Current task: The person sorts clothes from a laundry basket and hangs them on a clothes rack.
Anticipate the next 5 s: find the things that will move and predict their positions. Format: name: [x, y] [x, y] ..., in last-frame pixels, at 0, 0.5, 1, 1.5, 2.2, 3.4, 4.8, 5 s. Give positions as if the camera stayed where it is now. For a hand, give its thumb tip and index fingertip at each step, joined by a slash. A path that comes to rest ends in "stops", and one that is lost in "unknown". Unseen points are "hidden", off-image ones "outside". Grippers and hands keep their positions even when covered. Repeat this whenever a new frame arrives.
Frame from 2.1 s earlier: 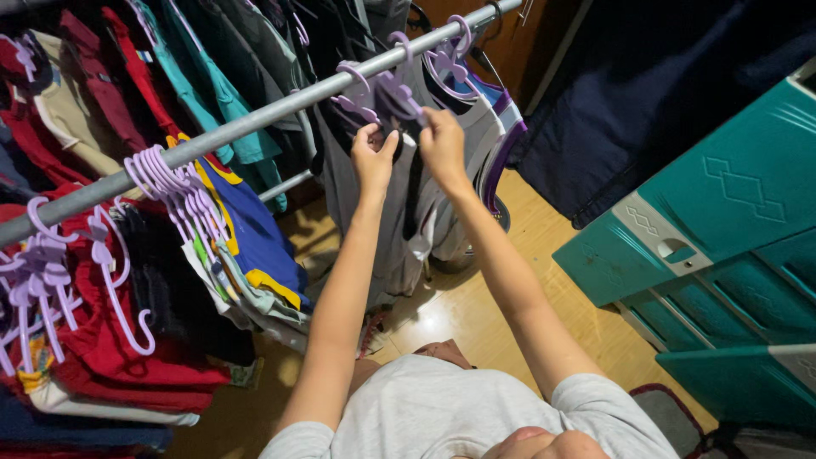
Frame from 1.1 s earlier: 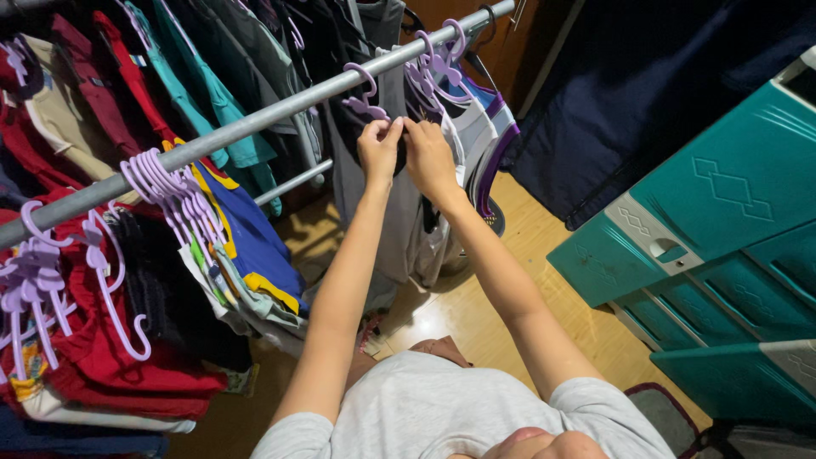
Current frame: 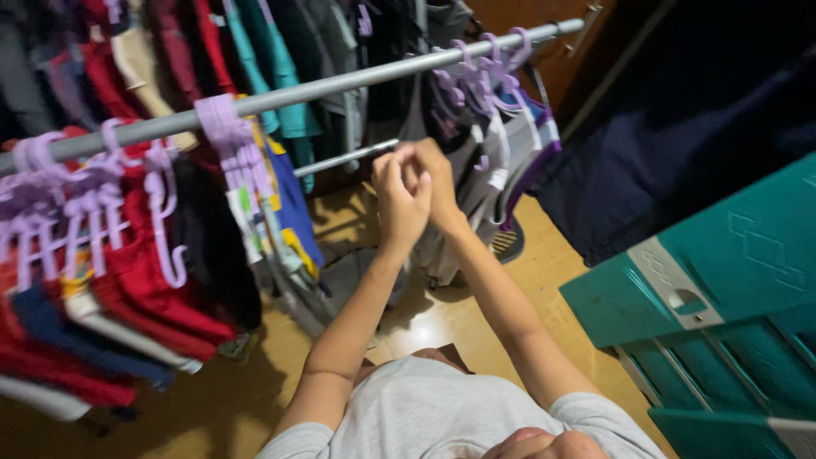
beige tank top on hanger: hidden [118, 297] [196, 279] [326, 210] [367, 202] [190, 258] stops
orange tank top on hanger: hidden hidden [262, 218] [262, 218] [262, 218] [262, 218] [356, 180] [358, 182]
gray top with floral trim on hanger: hidden hidden hidden hidden hidden hidden [275, 245] [255, 256]
green-trimmed tank top on hanger: hidden [207, 219] [246, 235] [233, 215] hidden [231, 212] [240, 204] [242, 205]
pale gray tank top on hanger: hidden hidden hidden [220, 212] [236, 227] [199, 205] [214, 189] [209, 189]
left hand: [424, 170]/[408, 152] [264, 214]/[229, 183] [284, 215]/[248, 177] [310, 218]/[280, 181] [327, 216]/[306, 182] [276, 204]/[238, 172] [282, 209]/[273, 183] [283, 209]/[274, 183]
right hand: [405, 164]/[404, 152] [273, 185]/[274, 165] [319, 173]/[317, 152] [401, 135]/[408, 121] [435, 132]/[441, 120] [306, 168]/[313, 163] [364, 150]/[372, 149] [359, 153]/[365, 151]

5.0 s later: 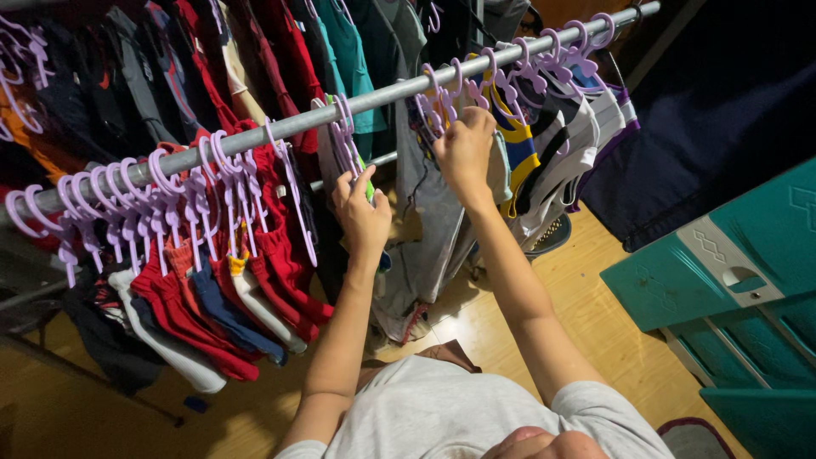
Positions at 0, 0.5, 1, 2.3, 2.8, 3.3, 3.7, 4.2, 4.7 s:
green-trimmed tank top on hanger: [365, 185] [366, 180] [391, 219] [411, 180] stops
pale gray tank top on hanger: [335, 172] [348, 180] [361, 207] [405, 196] stops
black garment on purple hanger: [316, 229] [316, 229] [316, 229] [320, 231] [323, 244] [337, 199] stops
red shorts on hanger: [287, 268] [287, 268] [287, 268] [287, 268] [287, 268] [317, 283] [331, 280] [332, 228] [305, 207]
left hand: [380, 193]/[373, 168] [375, 185]/[353, 156] [369, 175]/[357, 155] [298, 222]/[284, 199] [270, 234]/[260, 212] [291, 232]/[285, 210] [315, 223]/[312, 194] [323, 236]/[311, 195] [312, 226]/[307, 190]
right hand: [444, 139]/[450, 137] [416, 145]/[423, 135] [380, 163]/[383, 152] [327, 213]/[318, 187] [351, 205]/[335, 172] [315, 239]/[307, 216] [326, 233]/[315, 210] [350, 216]/[351, 190] [347, 204]/[350, 185]

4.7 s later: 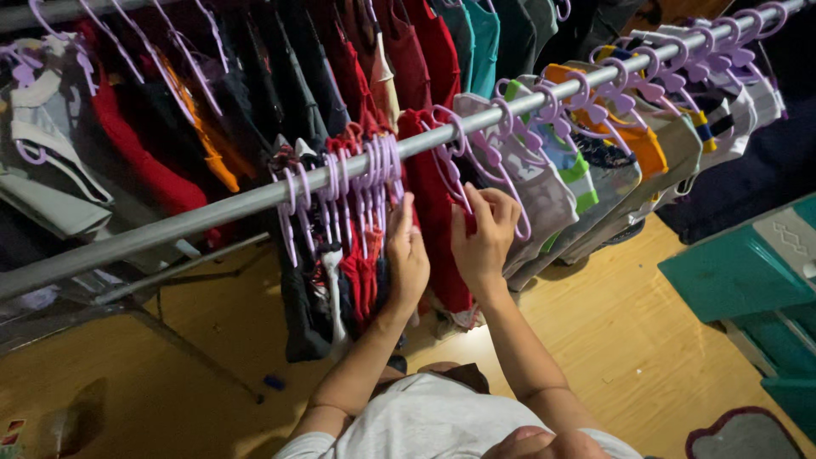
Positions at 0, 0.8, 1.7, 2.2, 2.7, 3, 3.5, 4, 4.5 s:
red shorts on hanger: [440, 217] [470, 232] stops
cream shorts with yellow trim on hanger: hidden [430, 229] [437, 262] [434, 254] [431, 247] [430, 242] [430, 242] [430, 242] [457, 225]
white shorts on hanger: [335, 300] [335, 300] [335, 300] [335, 300] [355, 310] [355, 313] [263, 358] [288, 372] [329, 359]
black shorts on hanger: [302, 306] [302, 306] [302, 306] [352, 307] [350, 313] [348, 315] [288, 353] [280, 358] [311, 350]
left hand: [412, 229]/[408, 193] [434, 224]/[418, 187] [330, 213]/[315, 197] [373, 201]/[356, 182] [361, 207]/[345, 188] [359, 214]/[348, 199] [299, 256]/[291, 247] [358, 209]/[342, 172] [371, 215]/[355, 168]
right hand: [458, 208]/[464, 189] [439, 199]/[437, 182] [444, 201]/[442, 175] [426, 206]/[431, 193] [380, 242]/[413, 188] [377, 246]/[401, 194] [327, 270]/[343, 214] [422, 220]/[426, 205] [495, 191]/[496, 192]

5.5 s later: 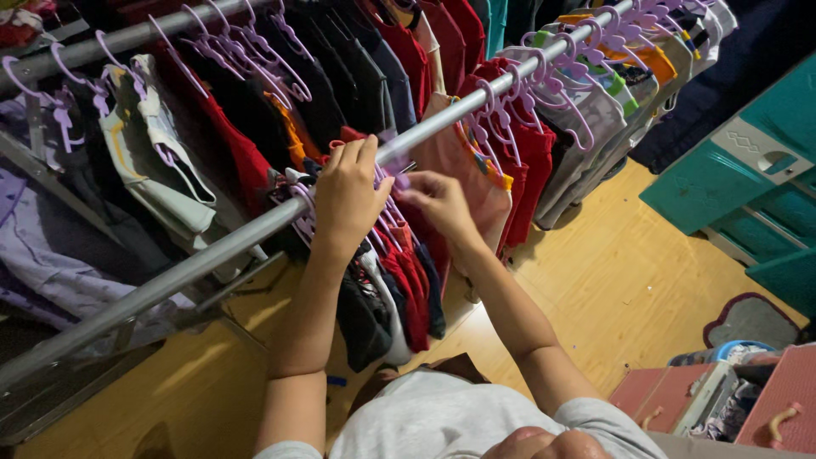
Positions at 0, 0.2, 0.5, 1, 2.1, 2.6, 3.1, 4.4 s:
red shorts on hanger: [421, 223] [427, 205] [450, 213] [449, 212] [444, 218] stops
blue shorts on hanger: [431, 293] [431, 293] [431, 293] [431, 293] [439, 245] [410, 226] stops
coral shorts with pink pocket on hanger: hidden hidden hidden hidden [405, 244] [392, 253] [391, 246] [309, 267]
left hand: [391, 179]/[373, 141] [390, 182]/[371, 144] [386, 185]/[368, 153] [386, 182]/[370, 143] [385, 185]/[368, 155] [386, 179]/[367, 135] [353, 189]/[333, 169] [320, 213]/[292, 185]
right hand: [405, 192]/[401, 179] [440, 169]/[437, 157] [459, 157]/[456, 149] [456, 162]/[455, 150] [427, 176]/[430, 167] [382, 212]/[389, 199] [369, 233]/[371, 218] [347, 222]/[351, 206]

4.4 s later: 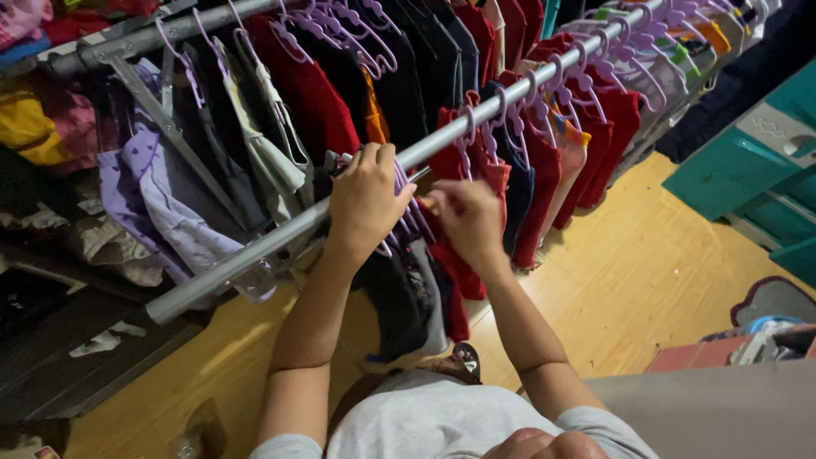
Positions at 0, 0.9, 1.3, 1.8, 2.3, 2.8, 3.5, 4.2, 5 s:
red shorts on hanger: [459, 242] [462, 226] stops
red shorts on hanger: [449, 293] [444, 243] [431, 231] stops
dark navy shorts on hanger: hidden hidden [431, 279] [424, 279] [414, 257] stops
white shorts on hanger: [431, 303] [431, 303] [431, 303] [431, 303] [437, 305] [436, 300] [439, 260] stops
dark patterned shorts on hanger: hidden hidden hidden hidden [397, 287] [397, 287] [409, 280] [412, 278] [409, 273]
left hand: [414, 186]/[392, 159] [408, 191]/[387, 156] [403, 190]/[386, 157] [393, 197]/[373, 140] [376, 203]/[356, 136] [360, 223]/[333, 139] [346, 199]/[337, 173] [369, 267]/[381, 261] [393, 278]/[389, 273]
right hand: [435, 196]/[438, 182] [435, 186]/[444, 170] [415, 210]/[416, 192] [419, 201]/[417, 185] [394, 217]/[397, 202] [401, 206]/[409, 194] [404, 211]/[401, 204] [398, 224]/[403, 211] [387, 227]/[389, 212]

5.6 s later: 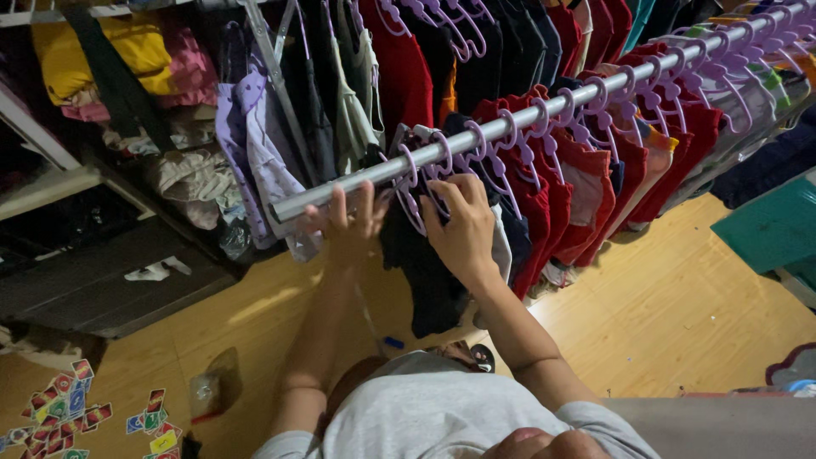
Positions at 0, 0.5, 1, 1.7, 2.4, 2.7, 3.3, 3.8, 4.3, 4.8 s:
dark patterned shorts on hanger: [459, 268] [446, 266] [451, 269] [448, 249] stops
black shorts on hanger: [423, 280] [409, 279] [418, 275] [410, 284] [413, 275] [413, 275] [413, 275] [413, 275] [413, 275] [401, 263]
left hand: [387, 199]/[370, 190] [387, 191]/[367, 172] [381, 205]/[368, 181] [437, 243]/[450, 233] [510, 286]/[529, 252] [538, 281]/[553, 248] [590, 266]/[605, 239] [592, 268]/[608, 244] [554, 286]/[569, 260] [421, 258]/[427, 249]
right hand: [426, 198]/[434, 184] [402, 223]/[409, 204] [418, 211]/[420, 199] [469, 220]/[484, 193] [585, 165]/[590, 160] [638, 141]/[641, 140] [688, 125]/[699, 119] [614, 134]/[619, 122] [522, 183]/[521, 171] [460, 219]/[448, 196]

